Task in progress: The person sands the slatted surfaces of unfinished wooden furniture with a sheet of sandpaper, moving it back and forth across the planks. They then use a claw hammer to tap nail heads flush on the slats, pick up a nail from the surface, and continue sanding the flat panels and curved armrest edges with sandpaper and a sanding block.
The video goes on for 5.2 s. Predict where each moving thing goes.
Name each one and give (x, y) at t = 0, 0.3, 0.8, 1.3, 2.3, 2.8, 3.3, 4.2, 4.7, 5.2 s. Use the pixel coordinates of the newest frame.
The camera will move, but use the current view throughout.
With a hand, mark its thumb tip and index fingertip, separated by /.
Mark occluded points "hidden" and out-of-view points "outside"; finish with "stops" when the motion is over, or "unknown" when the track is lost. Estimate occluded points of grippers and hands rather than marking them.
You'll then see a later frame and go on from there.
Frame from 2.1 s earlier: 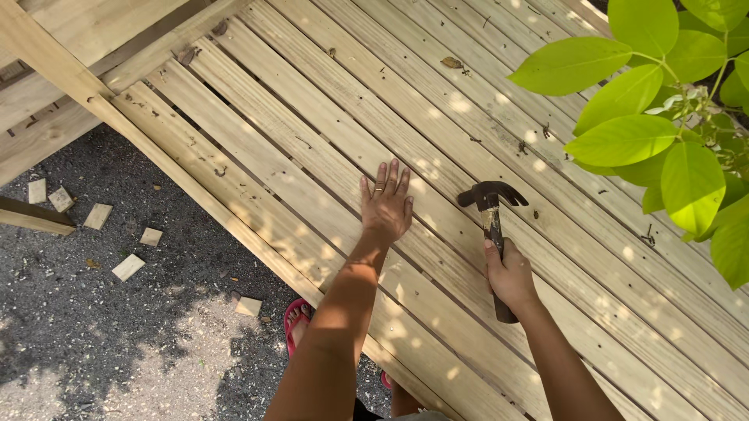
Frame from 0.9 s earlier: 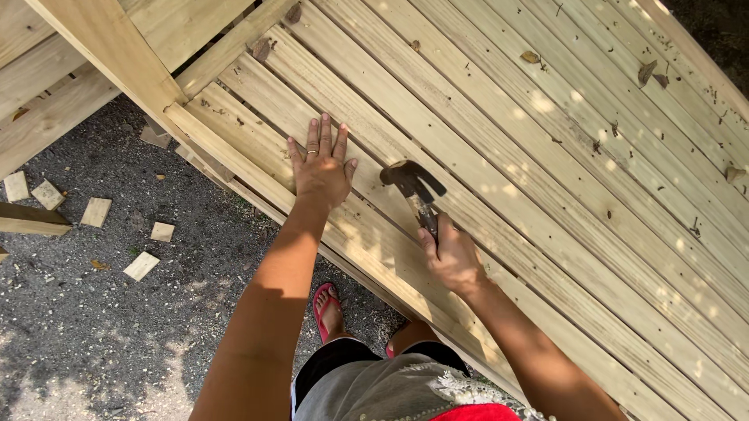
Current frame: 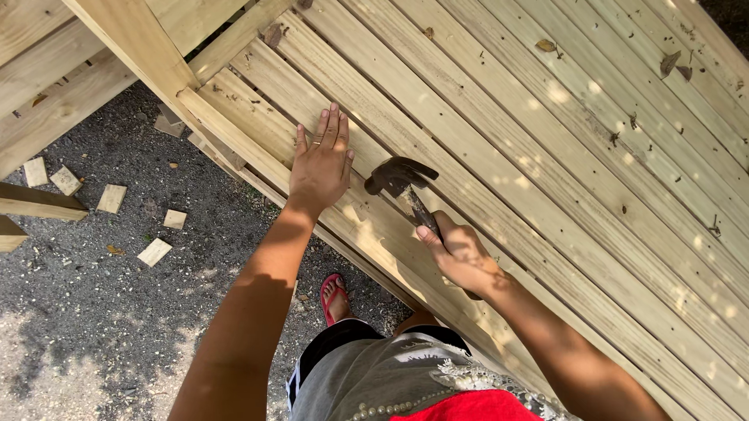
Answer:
claw hammer with dark handle: (421, 213) (415, 239) (403, 238) (502, 166) (459, 184) (464, 162) (470, 160) (495, 123) (486, 133) (509, 104)
left hand: (351, 151)/(344, 116) (352, 149)/(344, 114) (351, 156)/(345, 120) (384, 157)/(382, 119) (385, 158)/(385, 122) (381, 156)/(381, 118) (403, 142)/(403, 108) (418, 126)/(425, 96) (422, 121)/(426, 91) (441, 108)/(446, 78)
right hand: (473, 265)/(462, 254) (429, 249)/(432, 238) (408, 262)/(427, 248) (487, 190)/(496, 195) (455, 191)/(458, 211) (457, 167)/(471, 176) (467, 167)/(475, 176) (491, 132)/(497, 147) (482, 139)/(487, 156) (511, 105)/(518, 116)

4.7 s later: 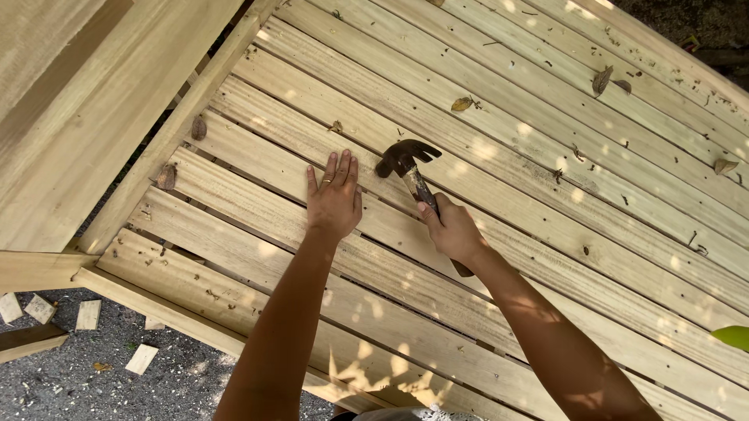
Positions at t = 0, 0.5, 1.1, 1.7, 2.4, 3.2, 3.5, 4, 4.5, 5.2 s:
claw hammer with dark handle: (421, 194) (433, 164) (430, 168) (442, 133) (434, 163) (417, 212) (391, 207) (264, 187) (219, 198) (277, 247)
left hand: (357, 190)/(355, 156) (373, 173)/(372, 140) (372, 172)/(370, 140) (376, 171)/(371, 137) (353, 157)/(335, 128) (274, 167)/(258, 132) (312, 177)/(321, 144) (257, 215)/(264, 184) (171, 235)/(174, 205) (172, 218)/(164, 173)
right hand: (417, 203)/(429, 215) (433, 169)/(446, 173) (426, 183)/(437, 192) (438, 139)/(451, 151) (427, 164)/(436, 184) (408, 221)/(421, 233) (379, 215)/(390, 230) (266, 205)/(282, 211) (229, 216)/(254, 214) (287, 269)/(309, 259)

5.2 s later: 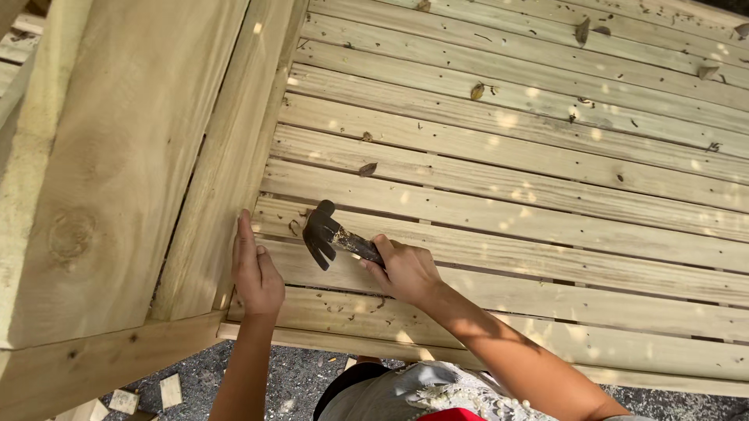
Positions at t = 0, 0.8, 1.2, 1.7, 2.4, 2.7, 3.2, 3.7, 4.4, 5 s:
claw hammer with dark handle: (357, 246) (421, 267) stops
left hand: (261, 249)/(245, 212) (536, 270)/(535, 230) (646, 323)/(652, 284) (715, 330)/(730, 302) outside outside outside outside outside outside
right hand: (367, 264)/(381, 250) (558, 291)/(576, 259) (663, 337)/(688, 305) outside outside outside outside outside outside outside

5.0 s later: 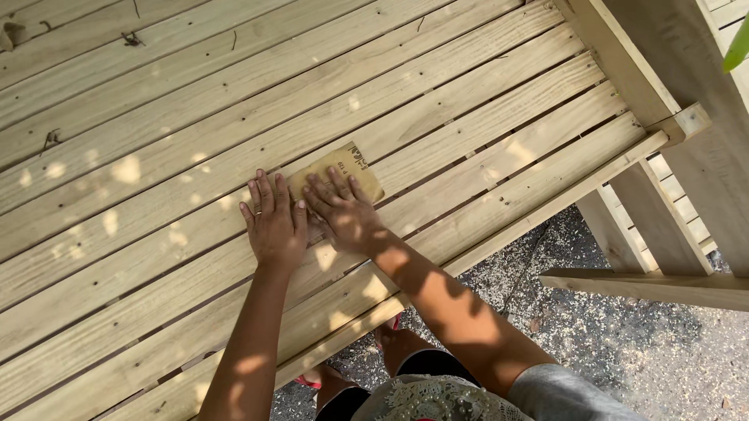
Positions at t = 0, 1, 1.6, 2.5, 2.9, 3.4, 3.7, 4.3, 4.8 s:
sandpaper sheet with tan backing: (336, 185) (262, 186) (192, 307) outside outside outside outside outside outside
left hand: (300, 202)/(275, 175) (56, 351)/(16, 333) (57, 376)/(10, 362) outside outside outside outside outside outside
right hand: (320, 218)/(315, 184) (233, 206)/(228, 174) (218, 353)/(190, 350) outside outside outside outside outside outside

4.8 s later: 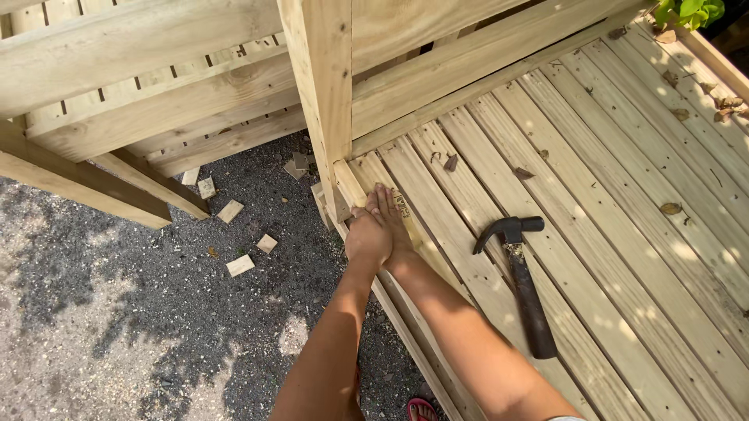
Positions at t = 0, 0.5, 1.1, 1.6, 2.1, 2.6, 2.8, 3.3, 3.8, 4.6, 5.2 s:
sandpaper sheet with tan backing: (391, 208) (401, 225) (367, 209) (442, 44) outside outside outside outside outside outside outside
left hand: (376, 208)/(352, 209) (383, 224)/(364, 211) (353, 208)/(361, 221) outside/(408, 19) outside outside outside outside outside outside outside
right hand: (359, 231)/(363, 198) (367, 239)/(363, 214) (372, 221)/(379, 186) (463, 84)/(503, 13) (433, 19)/outside outside (434, 35)/outside (457, 14)/outside outside (437, 4)/outside (452, 19)/outside

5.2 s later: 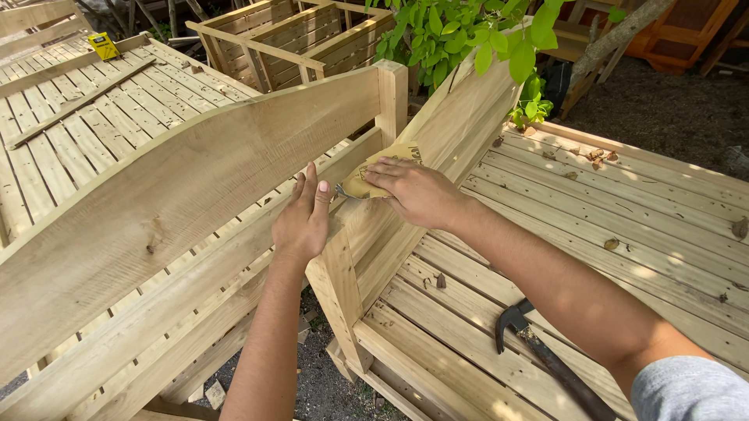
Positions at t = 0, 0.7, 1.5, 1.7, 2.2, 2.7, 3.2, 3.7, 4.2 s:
sandpaper sheet with tan backing: (379, 172) (388, 109) (330, 148) (333, 136) (354, 169) (352, 178) (374, 157) (375, 166) (314, 198)
left hand: (326, 184)/(310, 165) (329, 147)/(334, 135) (323, 159)/(331, 153) (331, 159)/(338, 152) (358, 176)/(343, 207) (351, 189)/(335, 200) (374, 171)/(361, 190) (381, 183)/(375, 166) (329, 213)/(319, 195)
right hand: (379, 197)/(364, 170) (418, 106)/(401, 122) (381, 133)/(372, 136) (393, 133)/(386, 132) (389, 141)/(383, 143) (384, 150)/(373, 135) (385, 154)/(374, 138) (381, 162)/(375, 139) (383, 146)/(373, 151)

